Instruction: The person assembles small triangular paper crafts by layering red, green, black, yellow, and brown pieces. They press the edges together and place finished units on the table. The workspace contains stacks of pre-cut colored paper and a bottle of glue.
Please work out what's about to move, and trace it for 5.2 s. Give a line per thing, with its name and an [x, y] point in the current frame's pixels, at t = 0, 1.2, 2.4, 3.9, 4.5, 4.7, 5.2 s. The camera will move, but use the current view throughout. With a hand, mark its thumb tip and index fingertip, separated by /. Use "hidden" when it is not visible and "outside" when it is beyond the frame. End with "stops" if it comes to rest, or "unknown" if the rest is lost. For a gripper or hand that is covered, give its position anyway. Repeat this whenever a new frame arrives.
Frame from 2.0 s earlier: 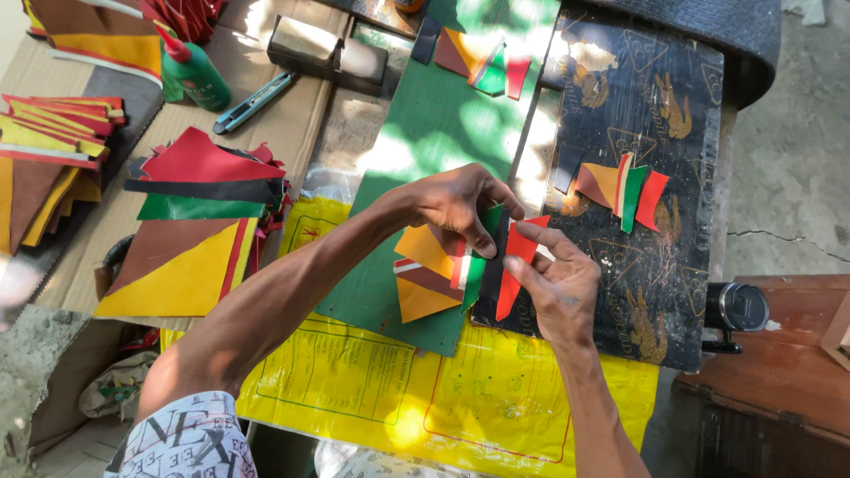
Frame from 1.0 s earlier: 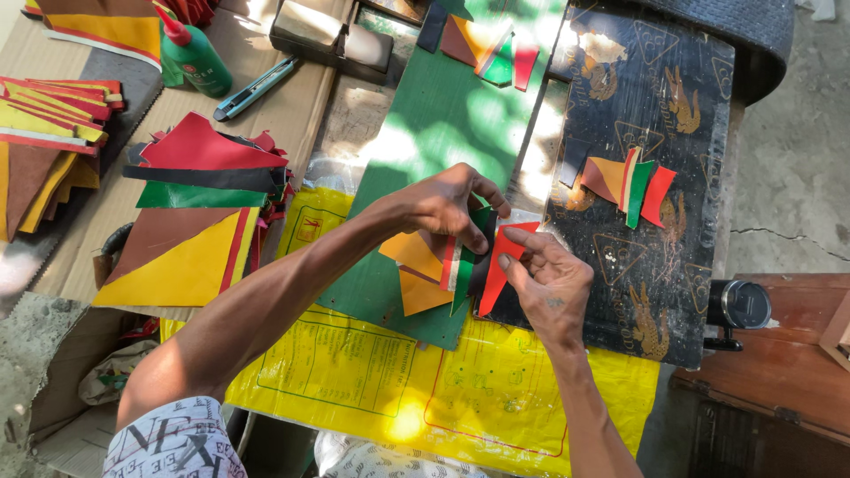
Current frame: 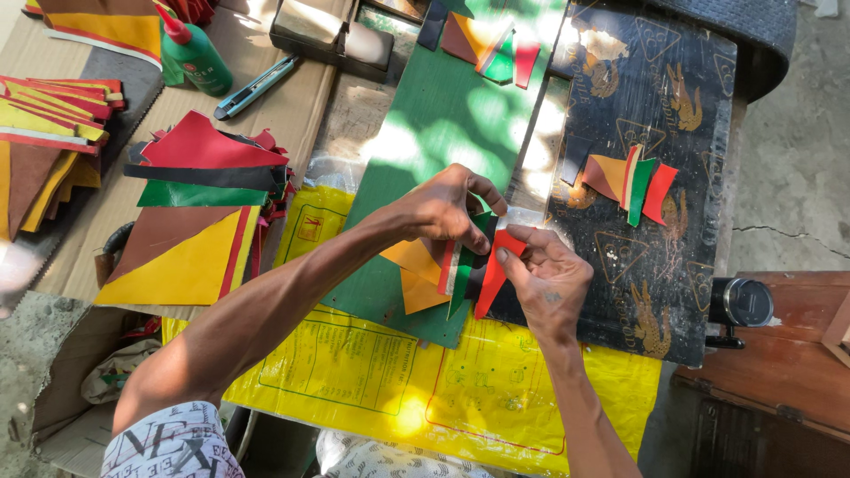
yellow-brown panel with green and black stripes: [446, 262] [443, 262] [493, 249] [492, 272] [474, 259] [467, 247] [468, 250]
long tapered red piece: [498, 267] [496, 271] [552, 220] [537, 246] [513, 212] [514, 212] [511, 226]
left hand: [483, 250]/[499, 217] [481, 244]/[501, 212] [480, 234]/[492, 201] [503, 229]/[487, 249] [495, 208]/[496, 211] [494, 254]/[502, 205] [485, 272]/[501, 225]
right hand: [502, 250]/[510, 227] [506, 247]/[516, 228] [540, 189]/[536, 167] [517, 217]/[514, 184] [518, 239]/[512, 241] [515, 241]/[507, 240] [504, 265]/[509, 218]

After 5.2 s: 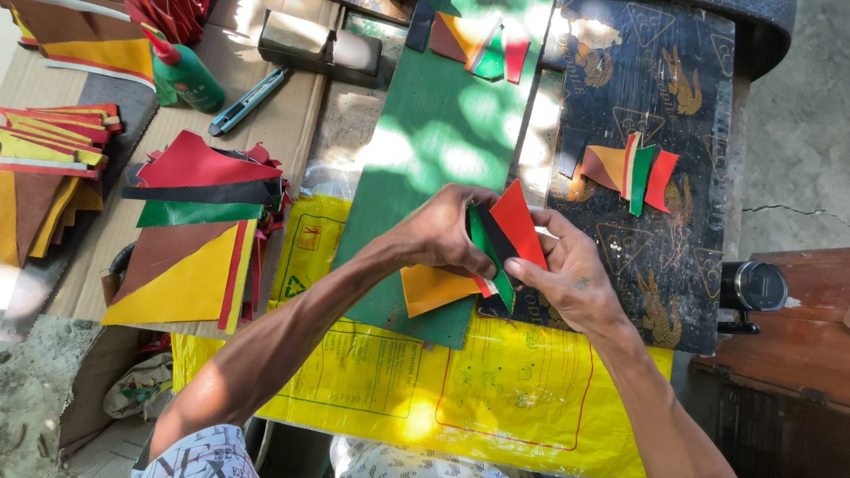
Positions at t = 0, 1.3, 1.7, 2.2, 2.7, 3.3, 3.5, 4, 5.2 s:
yellow-brown panel with green and black stripes: [475, 252] [480, 256] [452, 258] [439, 151] [444, 134] stops
long tapered red piece: [518, 226] [513, 234] [482, 217] [493, 144] [493, 134] stops
yellow-brown panel with green triangle: [467, 45] [467, 45] [467, 45] [467, 45] [467, 45] [503, 34] outside [576, 159] [494, 246]
short crimson piece: [515, 60] [515, 60] [515, 60] [515, 60] [515, 60] [531, 70] [602, 51] [553, 224] [547, 271]
left hand: [490, 275]/[506, 226] [494, 270]/[505, 224] [453, 253]/[460, 217] [436, 137]/[454, 106] [433, 45]/[421, 32] [474, 61]/[485, 22] [504, 29]/[504, 2] [503, 194]/[499, 130] [508, 267]/[497, 222]
right hand: [510, 266]/[513, 218] [495, 261]/[497, 250] [510, 273]/[498, 262] [503, 254]/[504, 233] [538, 155]/[542, 137] [536, 75]/[546, 58] [600, 80]/[615, 65] [554, 231]/[551, 219] [536, 262]/[562, 247]

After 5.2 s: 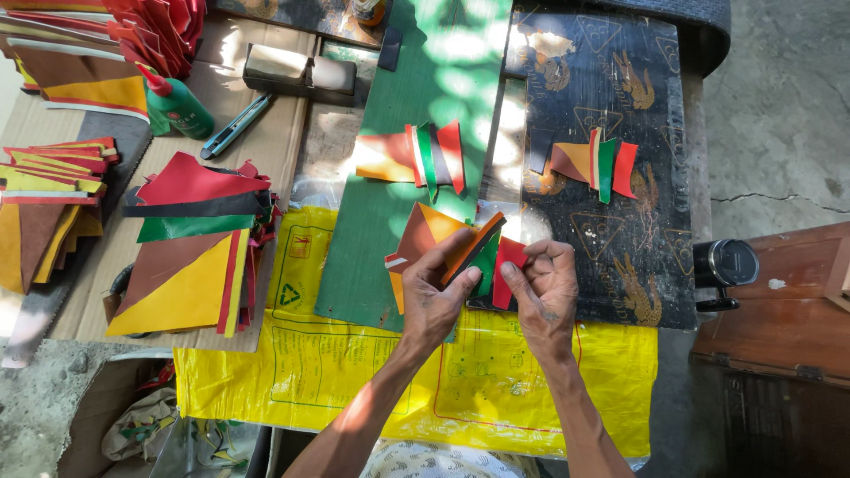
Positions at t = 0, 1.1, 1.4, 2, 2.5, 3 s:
right hand: [504, 265]/[526, 249] [501, 279]/[508, 248] [501, 277]/[509, 247] [496, 285]/[505, 246] stops

